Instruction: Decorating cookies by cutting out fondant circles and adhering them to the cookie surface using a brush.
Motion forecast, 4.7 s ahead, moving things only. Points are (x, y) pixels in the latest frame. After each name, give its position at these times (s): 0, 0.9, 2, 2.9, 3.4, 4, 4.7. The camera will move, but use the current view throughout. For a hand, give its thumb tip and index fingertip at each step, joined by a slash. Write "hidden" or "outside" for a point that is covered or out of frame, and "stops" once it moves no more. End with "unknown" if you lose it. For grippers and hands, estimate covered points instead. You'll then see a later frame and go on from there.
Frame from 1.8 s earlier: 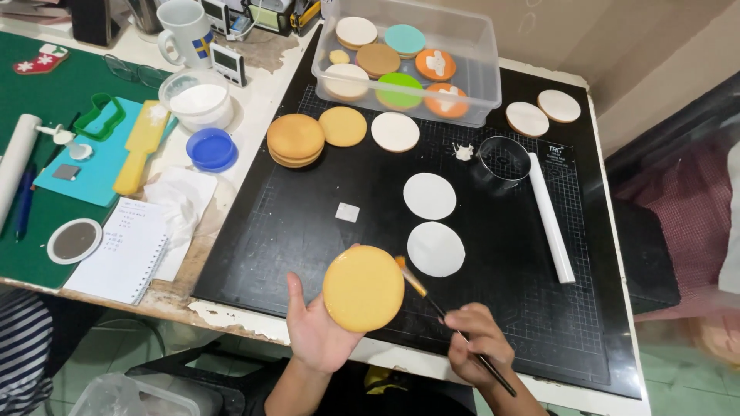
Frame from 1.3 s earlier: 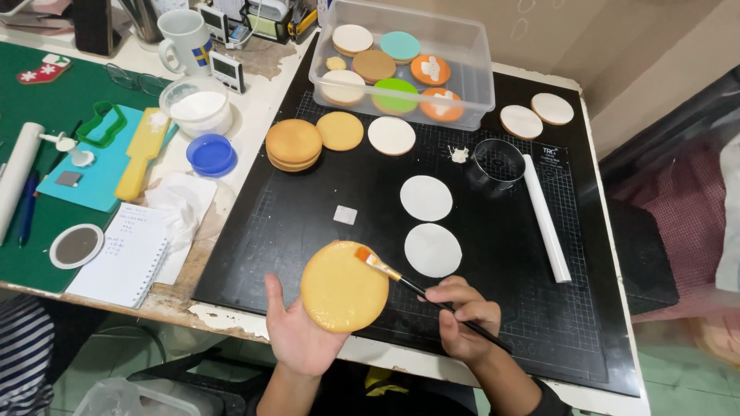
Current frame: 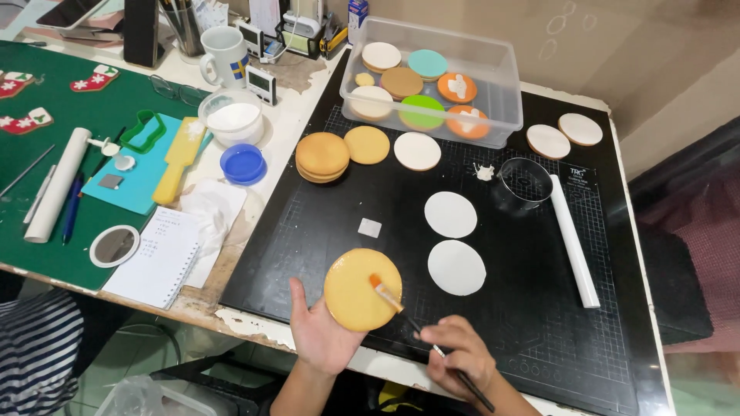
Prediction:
large round golden cookie: (363, 290) (207, 317) (378, 293) stops
black-handled brush: (429, 340) (302, 243) stops
small square gray scraper: (369, 228) (369, 228) (489, 232) (480, 245) (478, 244) (429, 240) (355, 234)
white fondant circle: (457, 268) (457, 268) (457, 268) (457, 268) (457, 268) (445, 274) (367, 301)
left hand: (292, 280)/(361, 264) (146, 357)/(182, 298) (362, 271)/(356, 253) (362, 268)/(352, 247) (351, 275)/(344, 254) (407, 274)/(407, 241) (331, 263)/(382, 264)
right hand: (432, 354)/(447, 363) (309, 265)/(293, 255) (493, 228)/(488, 232) (485, 241)/(482, 245) (469, 251)/(478, 259) (461, 274)/(466, 267) (363, 235)/(362, 235)

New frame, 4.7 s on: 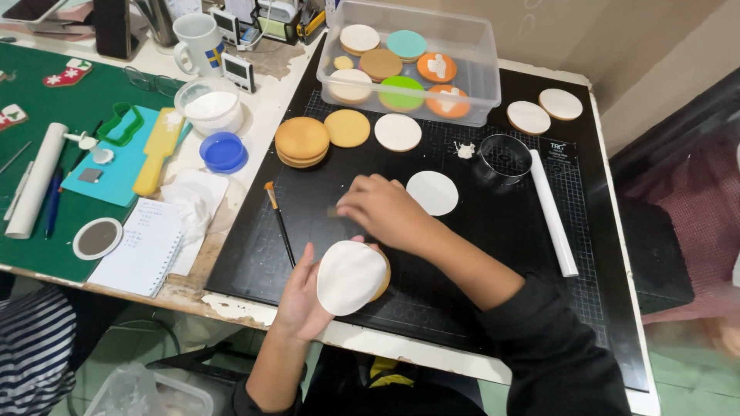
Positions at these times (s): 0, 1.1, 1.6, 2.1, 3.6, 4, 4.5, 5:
large round golden cookie: (365, 275) (365, 275) (365, 275) (365, 275) (365, 275) (367, 276) (378, 277) (381, 275)
small square gray scraper: (334, 211) (370, 199) stops
white fondant circle: (350, 277) (375, 263) (364, 274) (368, 273) (363, 272) (369, 274) (379, 274) (382, 272)
left hand: (312, 241)/(363, 240) (358, 250)/(371, 227) (319, 259)/(333, 239) (332, 261)/(347, 240) (310, 308)/(306, 278) (315, 295)/(322, 273) (330, 273)/(372, 256) (332, 278)/(379, 250)
right hand: (342, 213)/(342, 213) (388, 260)/(376, 243) (387, 265)/(374, 250) (388, 264)/(377, 249) (401, 263)/(394, 238) (409, 254)/(401, 235) (419, 274)/(410, 240) (395, 340)/(368, 290)

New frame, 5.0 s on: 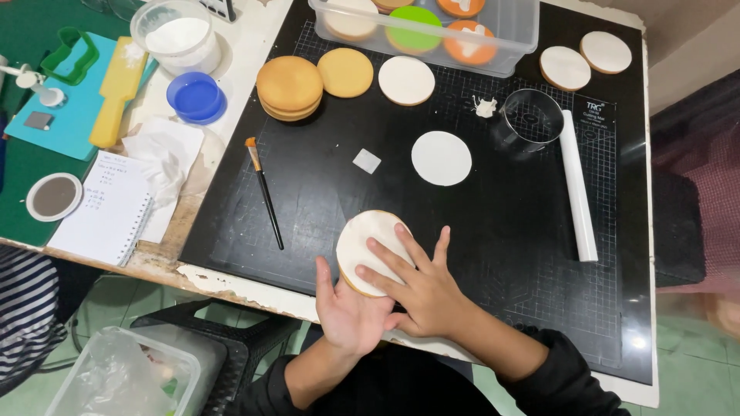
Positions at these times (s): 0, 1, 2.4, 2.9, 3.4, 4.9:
large round golden cookie: (375, 254) (375, 274) (382, 287) (390, 293) (374, 285) (447, 213)
white fondant circle: (376, 252) (374, 275) (380, 288) (388, 293) (373, 284) (447, 214)
left hand: (319, 256)/(374, 226) (310, 267)/(356, 236) (310, 270)/(372, 239) (318, 270)/(385, 243) (296, 267)/(361, 234) (427, 356)/(406, 366)
right hand: (386, 330)/(359, 270) (435, 263)/(417, 204) (420, 296)/(393, 239) (423, 314)/(383, 264) (481, 279)/(401, 242) (518, 203)/(466, 184)

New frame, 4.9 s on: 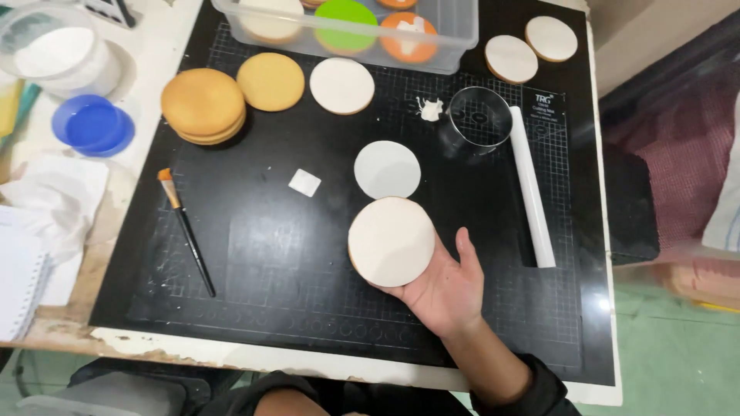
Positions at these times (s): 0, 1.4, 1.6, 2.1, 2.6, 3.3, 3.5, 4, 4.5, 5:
large round golden cookie: (391, 243) (340, 322) (337, 321) (336, 324) (329, 362) (314, 393) (316, 388) (317, 386) (308, 396) (308, 387)
white fondant circle: (392, 242) (340, 322) (337, 321) (336, 324) (329, 362) (316, 392) (316, 387) (317, 385) (308, 396) (308, 386)
left hand: outside (265, 309)/(337, 268) (265, 308)/(336, 269) (264, 317)/(308, 271) (252, 348)/(299, 302) (238, 365)/(313, 318) (244, 360)/(313, 317) (245, 360)/(296, 315) (236, 364)/(301, 317) (242, 352)/(313, 304)
right hand: (463, 227)/(408, 208) outside/(329, 358) outside/(321, 364) outside/(356, 354) outside/(356, 374) outside outside outside outside/(331, 403) outside/(306, 409)

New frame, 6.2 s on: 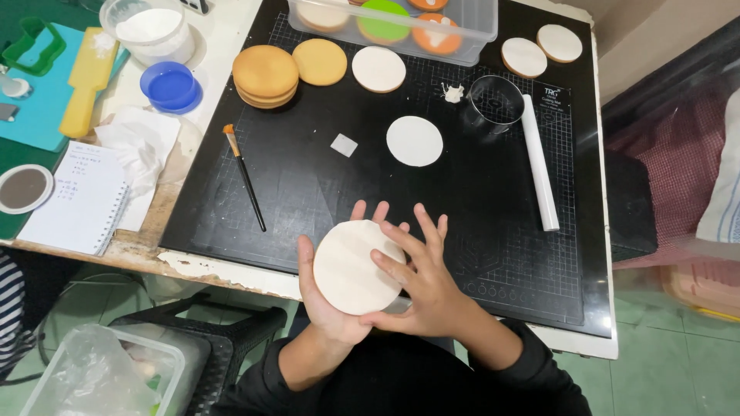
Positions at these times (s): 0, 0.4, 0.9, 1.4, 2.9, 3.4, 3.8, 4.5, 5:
large round golden cookie: (360, 268) (361, 270) (343, 270) (354, 273) (348, 274) (343, 274) (351, 276) (341, 272) (341, 273)
white fondant circle: (360, 267) (361, 270) (343, 269) (355, 272) (348, 273) (343, 274) (351, 276) (340, 271) (341, 272)
left hand: (301, 236)/(362, 204) (306, 231)/(381, 209) (275, 248)/(330, 198) (300, 233)/(363, 200) (291, 238)/(365, 201) (285, 240)/(348, 200) (300, 232)/(360, 198) (298, 240)/(329, 200) (299, 241)/(331, 200)
right hand: (360, 324)/(373, 255) (387, 315)/(397, 252) (329, 337)/(346, 266) (385, 317)/(399, 243) (355, 328)/(350, 281) (358, 330)/(362, 267) (368, 332)/(367, 280) (378, 363)/(334, 304) (362, 356)/(340, 296)

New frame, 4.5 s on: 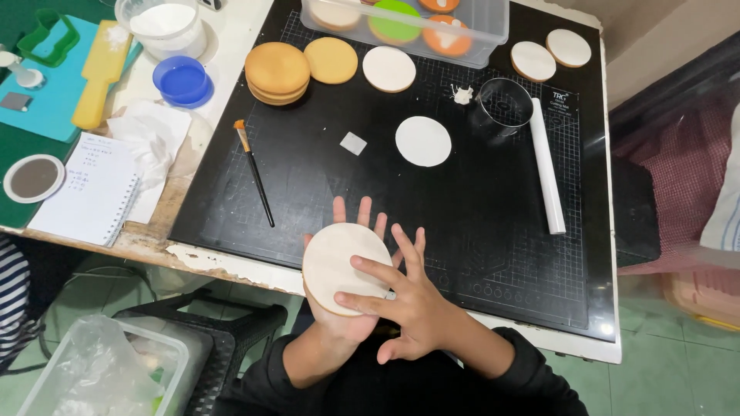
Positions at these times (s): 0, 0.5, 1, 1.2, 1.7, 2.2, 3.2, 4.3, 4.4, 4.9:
large round golden cookie: (347, 270) (347, 271) (342, 273) (345, 272) (349, 272) (351, 274) (356, 269) (365, 265) (365, 266) (372, 254)
white fondant circle: (347, 269) (347, 270) (342, 273) (347, 271) (350, 271) (352, 272) (356, 268) (365, 264) (365, 264) (372, 253)
left hand: (306, 237)/(337, 198) (306, 238)/(339, 198) (287, 246)/(324, 199) (300, 237)/(345, 197) (312, 241)/(352, 207) (313, 240)/(359, 210) (316, 236)/(369, 209) (323, 233)/(384, 207) (318, 234)/(381, 206) (302, 244)/(364, 195)
right hand: (383, 361)/(340, 302) (367, 354)/(347, 294) (343, 330)/(351, 265) (372, 320)/(380, 250) (391, 357)/(355, 305) (385, 350)/(347, 308) (395, 345)/(346, 299) (376, 333)/(374, 291) (376, 318)/(388, 279) (366, 323)/(398, 272)

